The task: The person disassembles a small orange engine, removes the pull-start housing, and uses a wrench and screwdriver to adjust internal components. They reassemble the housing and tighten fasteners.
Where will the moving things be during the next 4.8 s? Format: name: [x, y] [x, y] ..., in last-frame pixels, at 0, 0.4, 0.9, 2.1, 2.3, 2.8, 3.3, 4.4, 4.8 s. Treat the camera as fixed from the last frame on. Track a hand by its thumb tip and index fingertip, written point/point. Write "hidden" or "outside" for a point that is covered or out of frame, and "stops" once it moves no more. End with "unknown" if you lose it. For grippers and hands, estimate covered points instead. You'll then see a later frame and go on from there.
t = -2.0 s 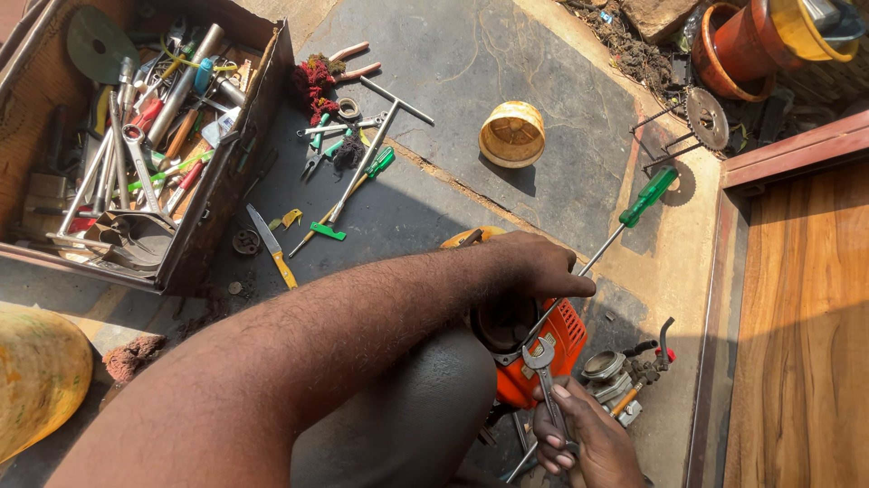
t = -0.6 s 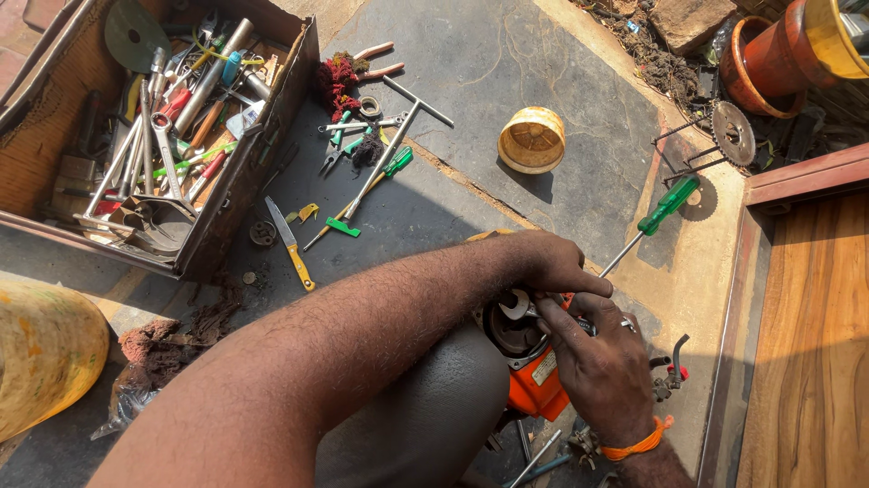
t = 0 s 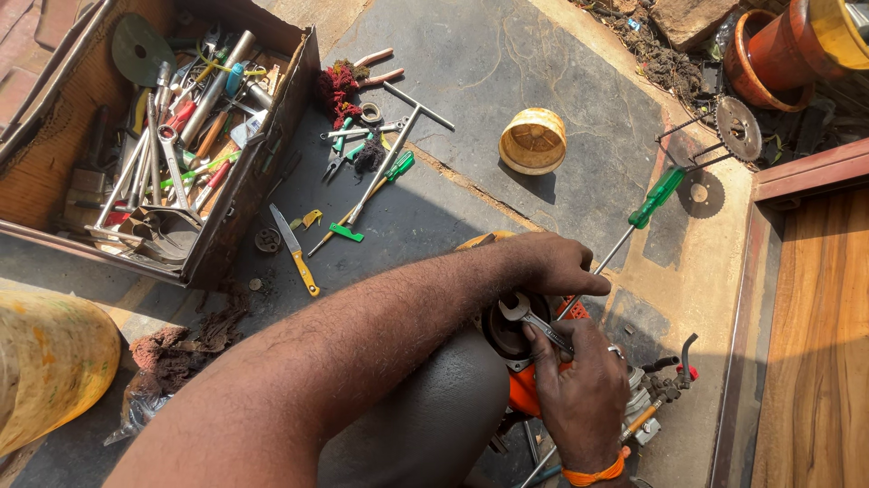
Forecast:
silver open-ended wrench: [546, 329] [542, 341] [542, 339] [542, 312] [537, 309] [537, 308] [547, 320] [579, 362] [576, 333]
left hand: [605, 290]/[575, 270] [601, 297]/[574, 276] [601, 296]/[567, 274] [616, 288]/[571, 272] [617, 286]/[572, 274] [598, 291]/[597, 285] [605, 290]/[562, 275] stops
right hand: [531, 333]/[553, 334] [521, 338]/[550, 351] [529, 340]/[555, 345] [554, 335]/[553, 302] [553, 331]/[548, 299] [547, 327]/[548, 295] [532, 326]/[561, 313] [562, 365]/[597, 353] [564, 349]/[584, 321]

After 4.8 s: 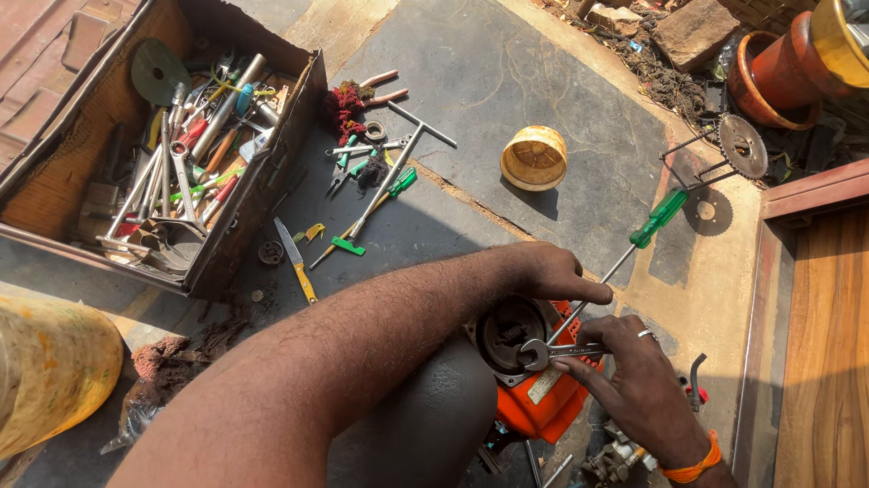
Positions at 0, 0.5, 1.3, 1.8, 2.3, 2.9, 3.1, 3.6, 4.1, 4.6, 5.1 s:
silver open-ended wrench: [576, 351] [578, 344] [571, 340] [572, 341] [572, 338] [570, 337] [570, 345] [566, 352] [566, 367] [572, 366] hidden
left hand: [609, 300]/[565, 290] [609, 294]/[570, 285] [622, 285]/[570, 282] [622, 281]/[576, 277] [620, 280]/[570, 276] [622, 276]/[573, 274] [621, 283]/[573, 280] [612, 288]/[565, 292] [617, 294]/[567, 299] [622, 300]/[575, 292] [617, 283]/[566, 280]
right hand: [564, 367]/[584, 338] [567, 363]/[579, 333] [554, 354]/[600, 323] [561, 359]/[586, 322] [555, 357]/[587, 323] [555, 354]/[586, 319] [554, 361]/[585, 331] [552, 363]/[582, 344] [549, 376]/[585, 369] [550, 378]/[587, 358] [544, 416]/[537, 425]

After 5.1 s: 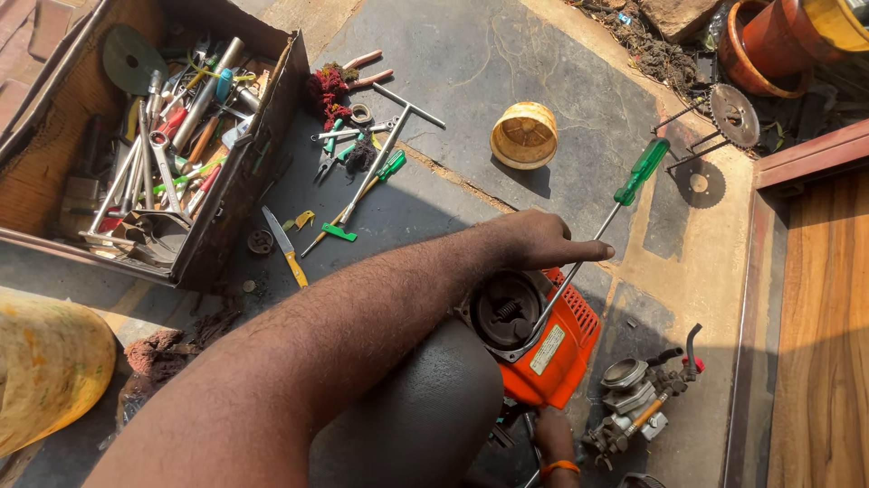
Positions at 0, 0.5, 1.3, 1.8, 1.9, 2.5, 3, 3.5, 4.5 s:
long green-handled screwdriver: [597, 237] [594, 246] [618, 365] [528, 441] [527, 443] [524, 467] stops
small orange engine: [527, 332] [529, 333] [530, 332] [527, 329] [524, 325] [514, 305] [500, 278] [500, 284] [485, 347]
left hand: [608, 256]/[559, 256] [610, 227]/[556, 240] [601, 206]/[552, 226] [591, 202]/[541, 217] [585, 199]/[535, 214] [534, 196]/[489, 214] [505, 216]/[504, 208] [514, 209]/[487, 206] [506, 254]/[444, 226]
right hand: [542, 393]/[536, 402] [597, 360]/[579, 358] [603, 372]/[590, 370] [542, 386]/[530, 383] [564, 398]/[525, 372] [574, 348]/[543, 325] [552, 288]/[536, 282] [559, 300]/[541, 303] [652, 478]/[606, 429]

